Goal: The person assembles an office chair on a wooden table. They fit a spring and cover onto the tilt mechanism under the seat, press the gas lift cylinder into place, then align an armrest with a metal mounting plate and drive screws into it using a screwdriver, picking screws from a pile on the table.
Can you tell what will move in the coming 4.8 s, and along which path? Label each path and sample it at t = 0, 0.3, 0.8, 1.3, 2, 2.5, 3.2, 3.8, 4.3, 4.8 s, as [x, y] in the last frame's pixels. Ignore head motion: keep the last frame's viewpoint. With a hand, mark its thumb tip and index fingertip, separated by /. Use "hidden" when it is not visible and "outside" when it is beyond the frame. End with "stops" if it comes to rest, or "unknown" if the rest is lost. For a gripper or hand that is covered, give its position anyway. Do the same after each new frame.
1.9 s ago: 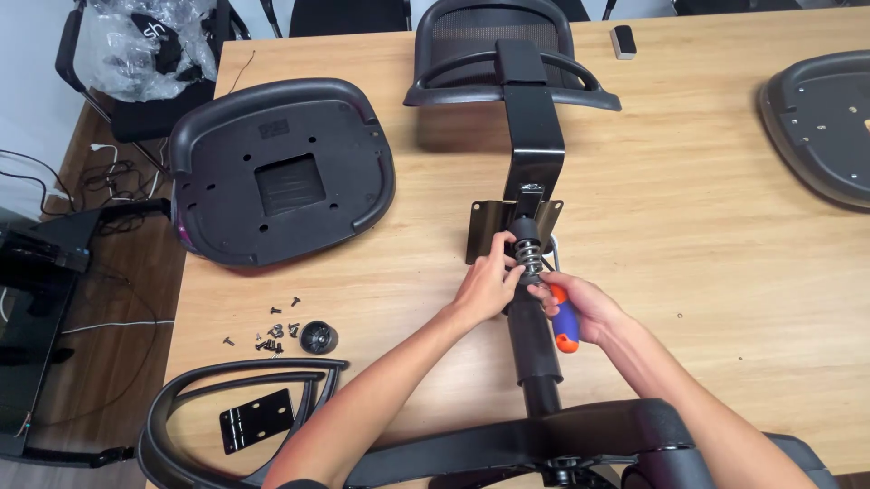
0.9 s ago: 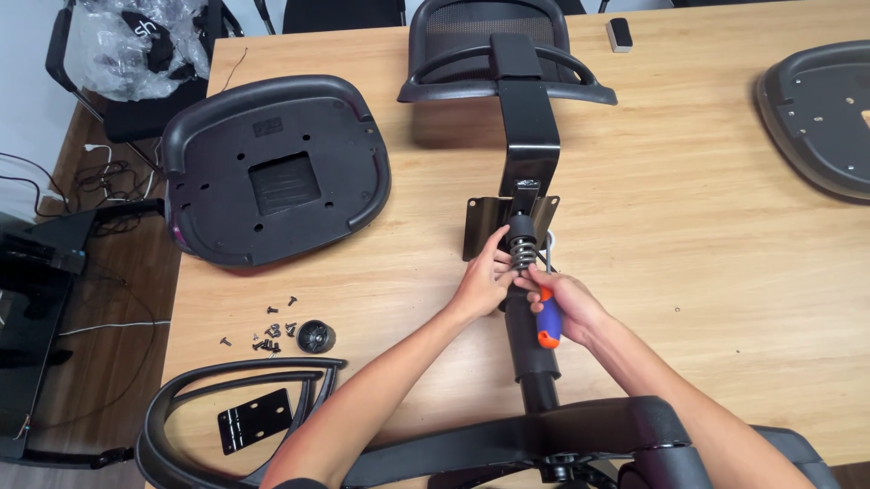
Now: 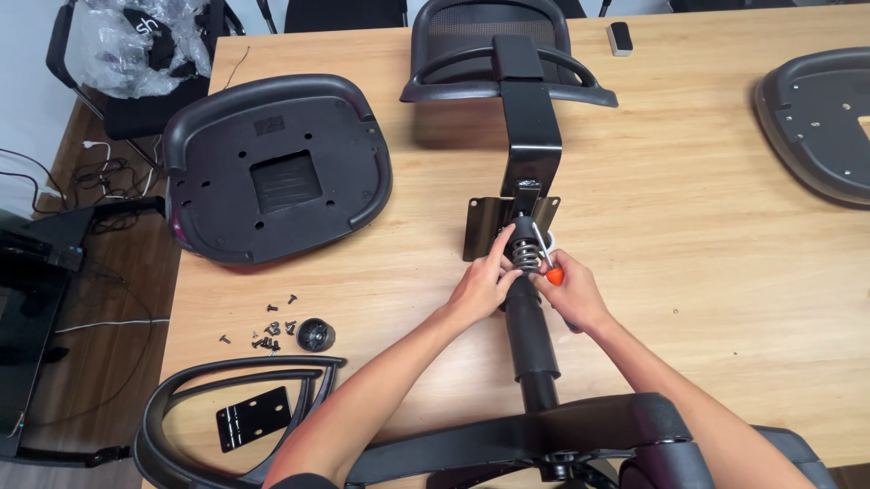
blue and orange screwdriver: [555, 276] [556, 275] [570, 291] [617, 292] [606, 321] stops
black cylindrical spring cover knob: [315, 334] [315, 334] [315, 334] [315, 334] [337, 313] [447, 282] [530, 252] [540, 251] [579, 285] [564, 299]
round metal washer: hidden hidden hidden hidden hidden [425, 317] [425, 317] [430, 299] [552, 274] [556, 268]
left hand: [518, 274]/[510, 222] [517, 277]/[506, 221] [510, 285]/[502, 224] [391, 303]/[382, 276] [346, 323]/[347, 290] [447, 289]/[450, 258] [404, 311]/[402, 289] [420, 301]/[418, 295] [524, 271]/[520, 263] [521, 274]/[515, 270]
right hand: [532, 276]/[546, 274] [533, 278]/[546, 272] [564, 277]/[567, 263] [603, 275]/[615, 270] [598, 246]/[604, 244] [536, 256]/[533, 254] [513, 279]/[509, 227] [523, 263]/[522, 230] [551, 282]/[555, 275] [538, 295]/[540, 294]

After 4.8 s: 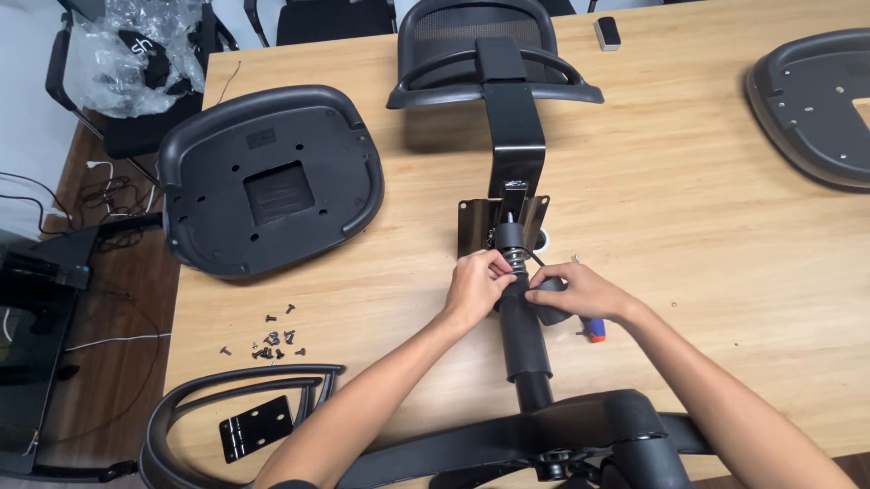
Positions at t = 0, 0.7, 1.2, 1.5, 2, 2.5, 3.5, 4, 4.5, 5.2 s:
black cylindrical spring cover knob: [549, 302] [538, 285] [539, 283] [540, 279] [532, 287] [531, 282] [540, 284] [545, 264] [521, 271] [529, 272]
round metal washer: [515, 278] [518, 280] [524, 271] [530, 256] [522, 246] [531, 234] [523, 235] [524, 235] hidden hidden
metal coil spring: [514, 259] [515, 262] [520, 232] stops
left hand: [514, 277]/[507, 272] [516, 285]/[507, 275] [482, 203]/[485, 175] [516, 207]/[512, 196] [514, 203]/[512, 182] [521, 233]/[505, 169] [514, 252]/[498, 165] stops
right hand: [530, 297]/[534, 296] [522, 282]/[528, 267] [521, 281]/[527, 267] [521, 280]/[527, 269] [520, 269]/[520, 284] [528, 251]/[517, 263] [522, 280]/[529, 274] [522, 261]/[538, 258] [526, 233]/[505, 252] [517, 268]/[535, 247]

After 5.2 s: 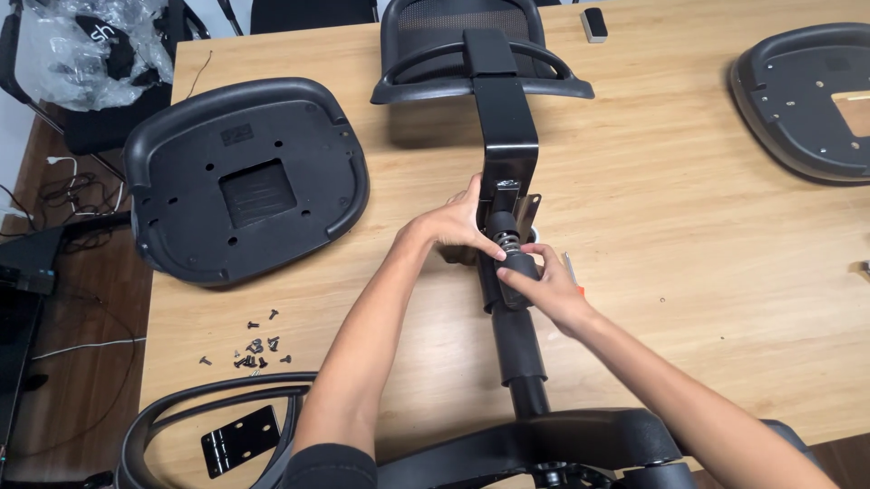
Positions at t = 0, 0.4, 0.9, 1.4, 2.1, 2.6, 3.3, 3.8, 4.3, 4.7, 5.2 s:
black cylindrical spring cover knob: [517, 280] [515, 265] [497, 254] [498, 251] [500, 254] [510, 259] [498, 252] [502, 254] stops
left hand: [499, 260]/[488, 170] [496, 251]/[491, 176] [503, 209]/[500, 190] [499, 208]/[499, 190] [508, 209]/[499, 200] [506, 209]/[495, 202] [501, 206]/[497, 202] [502, 206]/[496, 190] [508, 204]/[495, 209] stops
right hand: [504, 273]/[521, 250] [509, 250]/[512, 252] [502, 233]/[484, 248] [511, 225]/[487, 239] [520, 231]/[480, 243] [500, 252]/[496, 260] [523, 245]/[490, 247] [509, 236]/[494, 244] [514, 230]/[490, 240] [516, 234]/[495, 246] [507, 239]/[494, 245]

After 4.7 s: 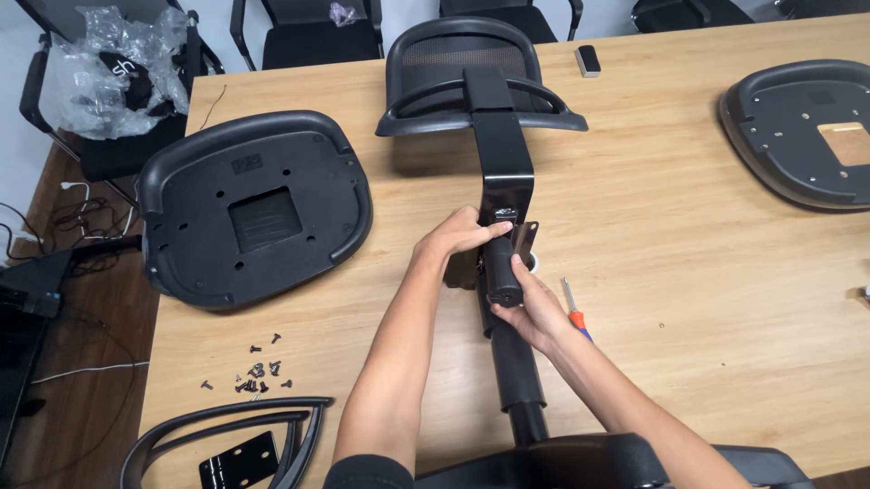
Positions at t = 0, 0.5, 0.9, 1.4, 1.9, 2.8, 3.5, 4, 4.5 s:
right hand: [518, 257]/[497, 269] [509, 263]/[496, 268] [522, 264]/[492, 269] [523, 257]/[491, 263] [519, 268]/[500, 264] [525, 250]/[486, 258] [519, 260]/[486, 266] [495, 271]/[510, 274] [499, 262]/[502, 273]

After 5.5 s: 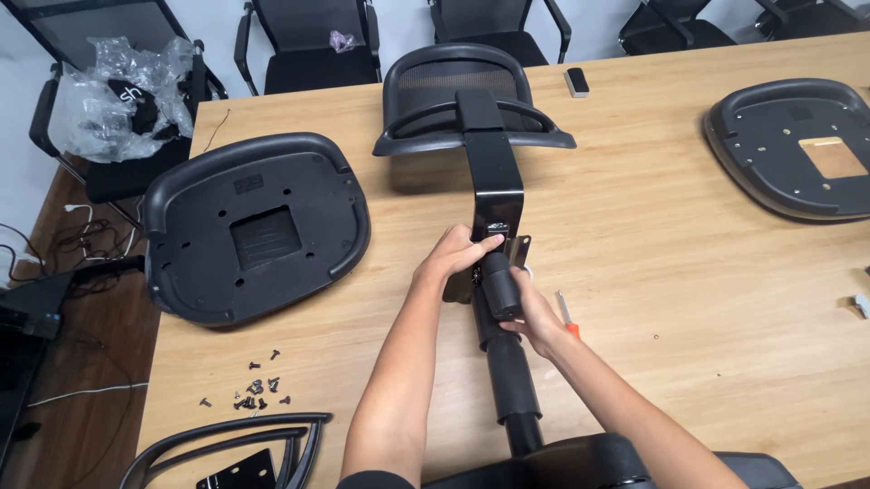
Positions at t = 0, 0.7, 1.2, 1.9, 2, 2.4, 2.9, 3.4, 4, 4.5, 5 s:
right hand: [514, 270]/[496, 285] [500, 274]/[506, 281] [492, 279]/[513, 279] [503, 270]/[488, 281] [512, 269]/[488, 276] [488, 274]/[491, 283] [481, 277]/[496, 283] [498, 268]/[490, 294] [493, 271]/[507, 281] [500, 267]/[492, 274] [511, 260]/[483, 286]

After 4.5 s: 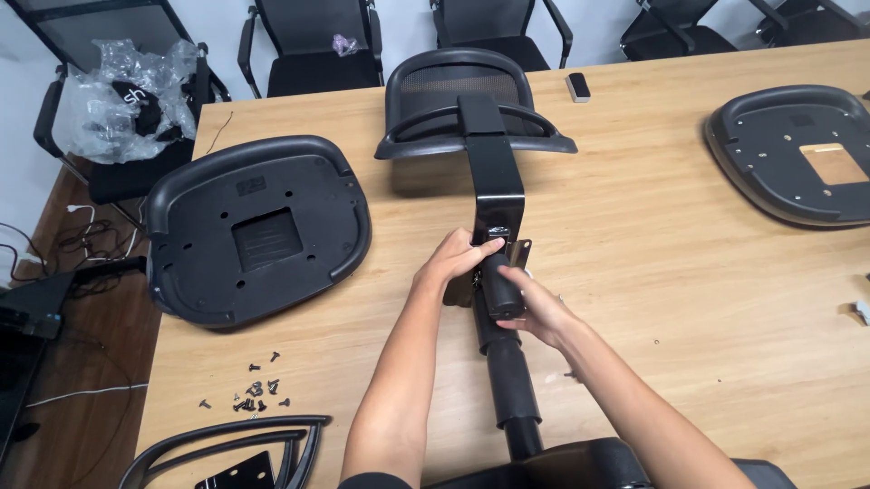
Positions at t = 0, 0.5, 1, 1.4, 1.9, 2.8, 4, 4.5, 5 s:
right hand: [504, 269]/[495, 276] [515, 262]/[486, 288] [512, 272]/[487, 279] [509, 260]/[483, 273] [493, 269]/[491, 285] [514, 265]/[486, 272] [503, 265]/[479, 282] [500, 261]/[482, 277] [488, 277]/[503, 284]

